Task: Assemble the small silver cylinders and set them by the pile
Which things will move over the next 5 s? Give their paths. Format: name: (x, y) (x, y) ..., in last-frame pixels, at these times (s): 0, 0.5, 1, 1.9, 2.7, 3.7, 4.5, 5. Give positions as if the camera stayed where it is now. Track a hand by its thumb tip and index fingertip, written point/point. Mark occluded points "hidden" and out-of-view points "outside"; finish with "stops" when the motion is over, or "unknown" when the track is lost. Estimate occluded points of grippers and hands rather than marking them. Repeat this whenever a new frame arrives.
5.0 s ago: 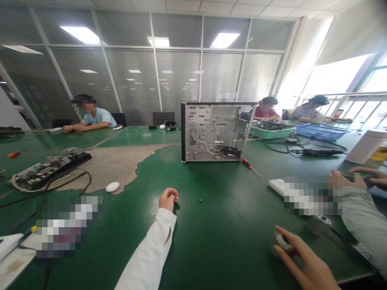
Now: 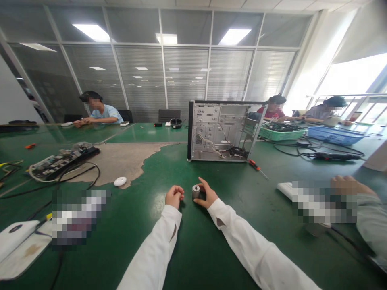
small silver cylinder: (196, 192) (196, 194) (196, 194) (196, 191) (196, 193) (198, 189) (204, 188) (206, 186)
right hand: (198, 202)/(199, 179) (223, 181)/(221, 179) (222, 179)/(218, 180) (195, 197)/(198, 181) (196, 200)/(196, 183) (203, 185)/(204, 187) (206, 184)/(203, 190) (207, 184)/(203, 190)

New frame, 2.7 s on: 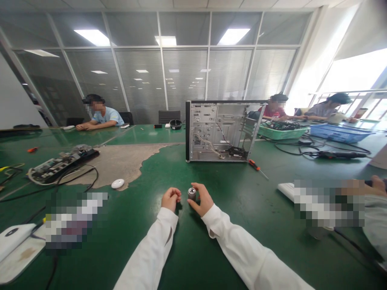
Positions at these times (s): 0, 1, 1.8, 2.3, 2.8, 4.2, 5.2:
small silver cylinder: (192, 194) (194, 190) (201, 189) (203, 187) (199, 186) (194, 191) (194, 196)
left hand: (177, 197)/(179, 193) (177, 198)/(179, 193) (178, 198)/(181, 194) (178, 198)/(180, 194) (178, 198)/(181, 194) (178, 198)/(181, 195) (188, 196)/(189, 197)
right hand: (192, 202)/(192, 185) (199, 186)/(201, 188) (202, 185)/(200, 191) (203, 185)/(200, 191) (203, 185)/(199, 189) (198, 190)/(202, 186) (196, 192)/(197, 185)

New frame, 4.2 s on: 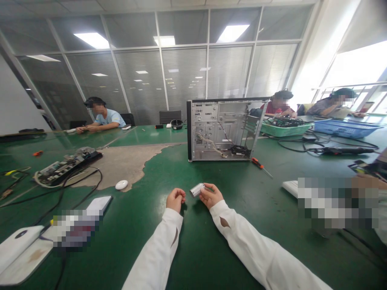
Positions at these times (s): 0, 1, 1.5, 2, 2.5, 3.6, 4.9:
small silver cylinder: (197, 190) (198, 195) (194, 197) (189, 196) stops
small dark screw: hidden hidden hidden (190, 194) (191, 191) hidden (203, 195)
left hand: (182, 198)/(184, 194) (191, 196)/(193, 196) (198, 206)/(196, 197) (195, 203)/(195, 190) (196, 201)/(191, 184) (195, 202)/(194, 190) (193, 201)/(192, 190)
right hand: (202, 189)/(206, 185) (200, 192)/(200, 185) (194, 199)/(194, 190) (195, 202)/(193, 189) (196, 198)/(193, 189) (199, 191)/(197, 189) (223, 177)/(224, 178)

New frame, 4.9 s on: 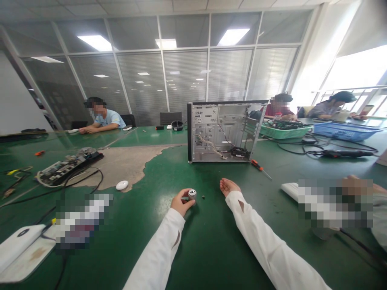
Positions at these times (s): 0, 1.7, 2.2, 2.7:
small silver cylinder: (191, 195) (213, 210) (368, 269) (335, 256)
left hand: (193, 201)/(192, 191) (195, 206)/(198, 198) (192, 201)/(194, 195) (191, 201)/(193, 195)
right hand: (223, 179)/(224, 179) (215, 215)/(210, 201) (341, 256)/(366, 242) unknown

